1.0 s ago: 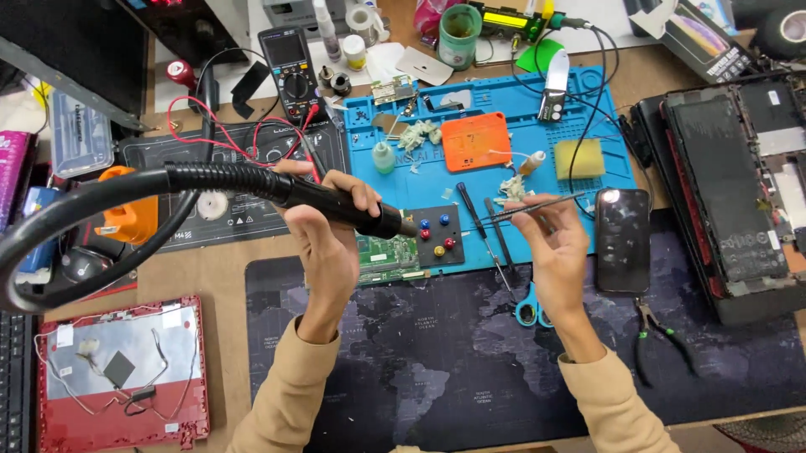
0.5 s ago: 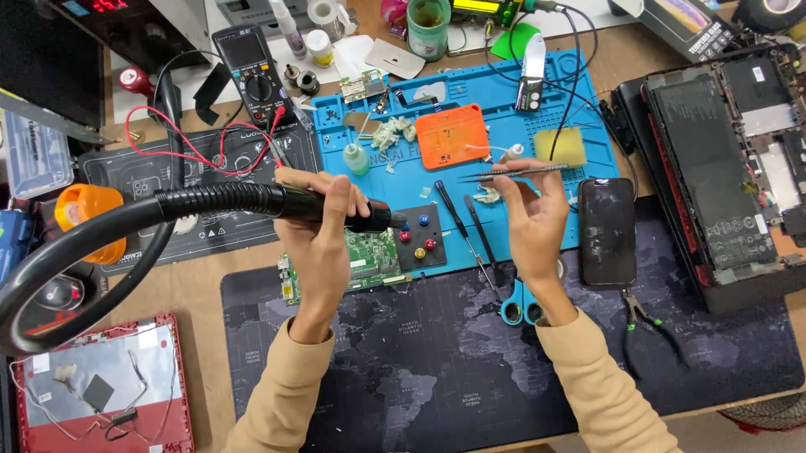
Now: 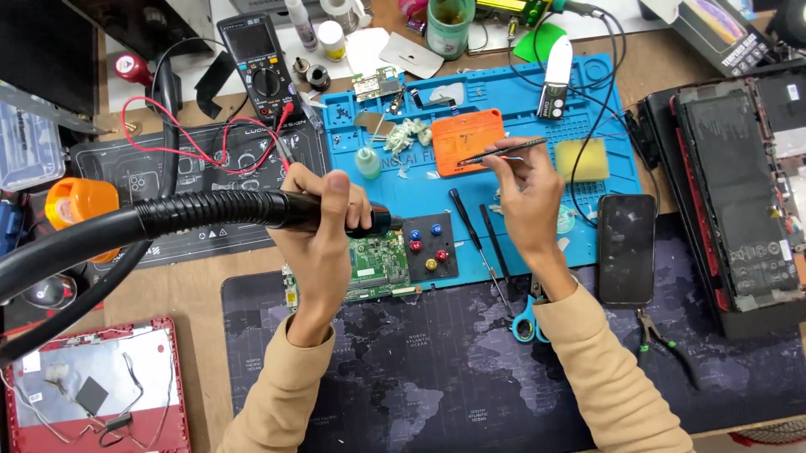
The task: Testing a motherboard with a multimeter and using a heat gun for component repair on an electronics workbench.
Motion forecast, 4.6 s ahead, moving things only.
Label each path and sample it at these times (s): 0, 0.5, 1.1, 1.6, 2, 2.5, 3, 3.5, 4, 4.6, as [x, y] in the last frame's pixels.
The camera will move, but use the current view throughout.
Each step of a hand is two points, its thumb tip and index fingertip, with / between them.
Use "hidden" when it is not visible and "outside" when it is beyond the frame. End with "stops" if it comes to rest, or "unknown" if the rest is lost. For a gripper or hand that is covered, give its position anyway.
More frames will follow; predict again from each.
black hot air gun with hose: [315, 213] [357, 181] [326, 204] [368, 176] [370, 174] [366, 178] [345, 187] [345, 190] [315, 212] [322, 225]
metal tweezers: [501, 151] [501, 150] [486, 156] [499, 151] [499, 149] [498, 151] [497, 151] [497, 151] [502, 169] [449, 234]
left hand: [341, 172]/[342, 205] [390, 144]/[393, 168] [335, 165]/[345, 189] [411, 138]/[412, 165] [410, 135]/[410, 164] [402, 141]/[403, 167] [379, 147]/[380, 175] [380, 150]/[381, 178] [340, 171]/[346, 200] [354, 194]/[343, 223]
right hand: [492, 156]/[497, 144] [491, 153]/[494, 140] [472, 159]/[471, 150] [483, 154]/[487, 145] [486, 155]/[487, 145] [486, 155]/[488, 145] [484, 155]/[487, 146] [483, 154]/[485, 146] [484, 175]/[487, 166] [435, 242]/[440, 232]

